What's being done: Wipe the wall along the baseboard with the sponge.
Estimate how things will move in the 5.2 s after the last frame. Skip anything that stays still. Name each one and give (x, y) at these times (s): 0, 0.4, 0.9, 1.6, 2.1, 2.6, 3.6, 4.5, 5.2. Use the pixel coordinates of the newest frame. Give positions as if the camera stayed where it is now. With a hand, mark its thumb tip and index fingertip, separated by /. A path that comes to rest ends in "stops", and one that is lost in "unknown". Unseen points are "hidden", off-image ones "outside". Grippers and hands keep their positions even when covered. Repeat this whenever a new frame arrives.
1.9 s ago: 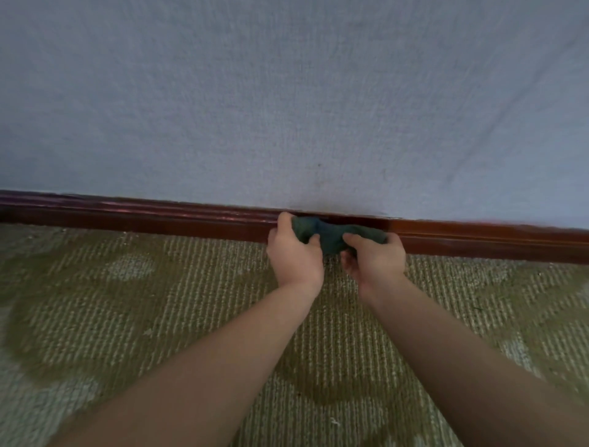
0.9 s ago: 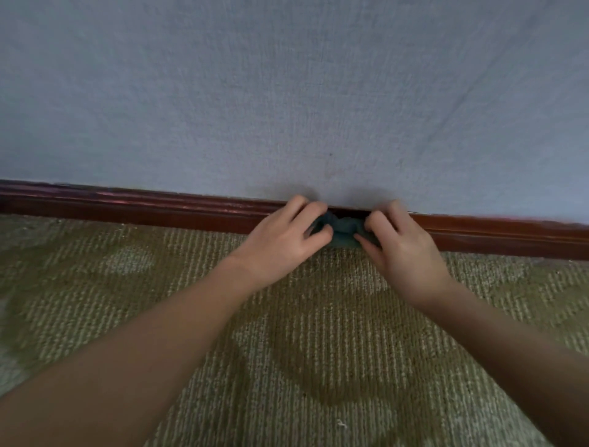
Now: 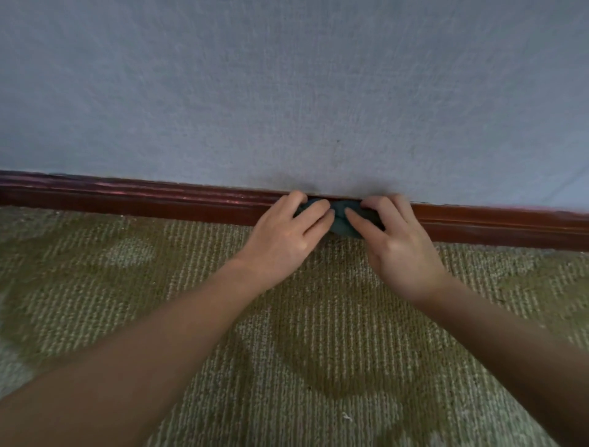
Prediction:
dark green cleaning sponge: (341, 217) (338, 215) (336, 213) (335, 216) (324, 217) (308, 205) (312, 217) (278, 211) (278, 209)
left hand: (316, 216)/(322, 211) (314, 215)/(320, 211) (309, 213)/(318, 207) (309, 218)/(317, 208) (300, 215)/(308, 207) (280, 209)/(289, 198) (285, 220)/(295, 212) (244, 214)/(259, 205) (247, 213)/(260, 206)
right hand: (370, 225)/(359, 207) (362, 224)/(355, 207) (365, 222)/(354, 204) (362, 228)/(351, 210) (361, 239)/(345, 209) (346, 228)/(329, 199) (353, 238)/(337, 207) (318, 230)/(302, 203) (311, 226)/(295, 203)

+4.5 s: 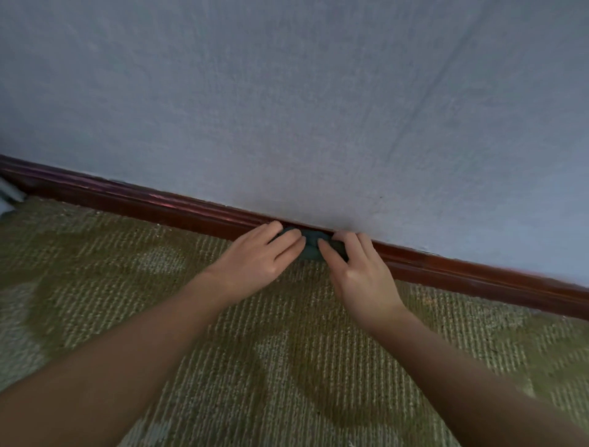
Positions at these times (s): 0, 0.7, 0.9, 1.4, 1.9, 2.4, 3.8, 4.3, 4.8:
dark green cleaning sponge: (312, 244) (310, 241) (346, 253) (316, 246) (350, 254) (332, 250) (356, 256) (406, 267) (333, 250)
left hand: (285, 243)/(296, 236) (284, 242)/(294, 236) (322, 247)/(328, 245) (295, 245)/(302, 238) (329, 252)/(334, 248) (308, 248)/(316, 239) (332, 252)/(339, 246) (383, 263)/(381, 266) (308, 248)/(317, 243)
right hand: (344, 265)/(334, 240) (336, 261)/(326, 238) (372, 273)/(359, 249) (347, 269)/(335, 241) (380, 293)/(367, 254) (363, 283)/(349, 248) (387, 289)/(373, 255) (443, 298)/(421, 263) (362, 283)/(350, 247)

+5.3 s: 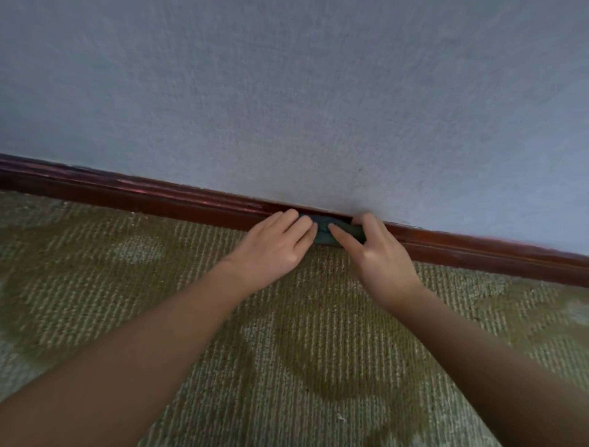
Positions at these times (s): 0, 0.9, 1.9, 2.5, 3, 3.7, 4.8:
dark green cleaning sponge: (324, 230) (377, 237) (265, 216) (266, 224) (269, 228) (271, 220) (270, 219)
left hand: (297, 230)/(307, 222) (349, 233)/(355, 232) (232, 218)/(245, 209) (230, 243)/(244, 226) (235, 228)/(247, 221) (224, 243)/(240, 228) (229, 228)/(245, 217)
right hand: (366, 267)/(344, 226) (418, 263)/(395, 230) (306, 249)/(286, 215) (297, 259)/(278, 223) (312, 280)/(292, 237) (292, 229)/(277, 205) (305, 248)/(288, 220)

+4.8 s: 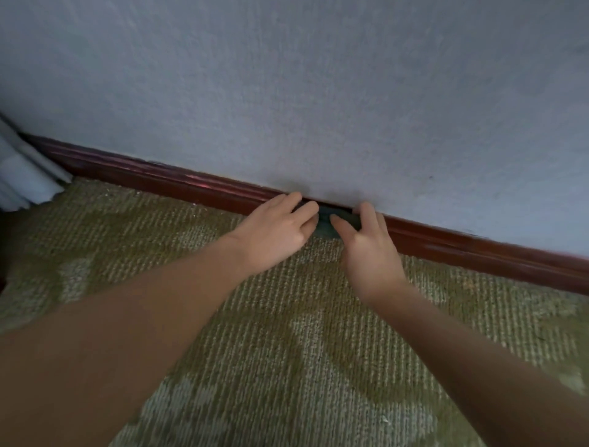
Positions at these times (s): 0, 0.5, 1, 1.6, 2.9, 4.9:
dark green cleaning sponge: (326, 219) (306, 217) (307, 218) (308, 214) (274, 208) (233, 200)
left hand: (286, 226)/(302, 216) (270, 218)/(288, 205) (265, 225)/(288, 204) (275, 215)/(290, 202) (230, 217)/(251, 196) (205, 197)/(219, 187)
right hand: (359, 250)/(343, 221) (335, 260)/(323, 219) (334, 253)/(324, 218) (338, 251)/(325, 213) (298, 236)/(286, 203) (250, 214)/(244, 193)

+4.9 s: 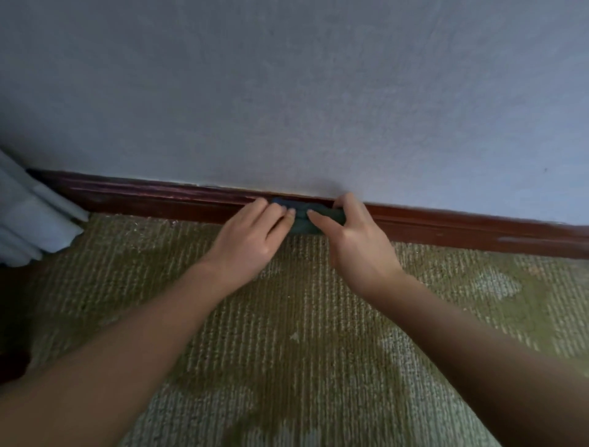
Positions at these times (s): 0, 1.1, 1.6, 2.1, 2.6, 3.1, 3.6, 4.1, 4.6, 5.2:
dark green cleaning sponge: (303, 217) (289, 215) (275, 213) (275, 212) (270, 212) (256, 209) (252, 209) (225, 208) (227, 208) (235, 209)
left hand: (273, 218)/(283, 205) (262, 222)/(269, 208) (244, 215)/(255, 206) (238, 229)/(252, 207) (241, 219)/(250, 204) (226, 217)/(236, 203) (217, 219)/(230, 201) (189, 233)/(202, 200) (187, 230)/(202, 199) (199, 227)/(213, 202)
right hand: (328, 230)/(311, 207) (322, 237)/(302, 210) (310, 241)/(293, 210) (314, 244)/(293, 210) (309, 241)/(291, 209) (304, 244)/(282, 210) (291, 238)/(274, 211) (256, 229)/(229, 189) (266, 236)/(243, 203) (284, 236)/(253, 201)

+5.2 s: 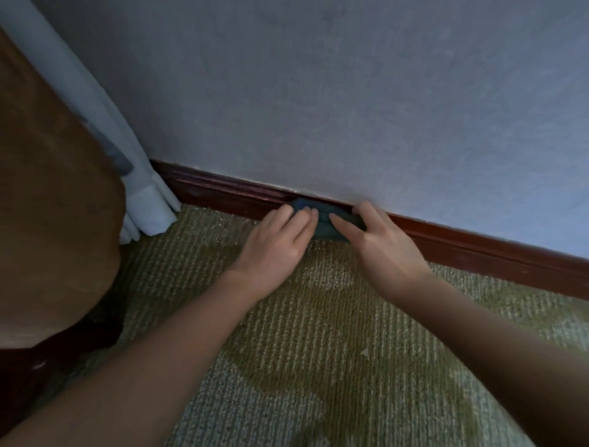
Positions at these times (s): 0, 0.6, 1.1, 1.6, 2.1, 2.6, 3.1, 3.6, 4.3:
dark green cleaning sponge: (324, 219) (288, 208) (279, 209) (288, 208) (273, 210) (311, 216) (255, 194) (238, 198) (219, 192)
left hand: (287, 231)/(305, 210) (256, 209)/(270, 193) (256, 209)/(262, 198) (257, 203)/(267, 194) (243, 215)/(256, 198) (274, 230)/(290, 206) (222, 194)/(234, 179) (209, 206)/(224, 189) (196, 199)/(207, 188)
right hand: (368, 252)/(342, 214) (321, 233)/(299, 196) (308, 229)/(284, 191) (329, 243)/(309, 206) (313, 247)/(291, 207) (355, 253)/(331, 215) (297, 225)/(279, 197) (279, 231)/(262, 197) (258, 224)/(245, 197)

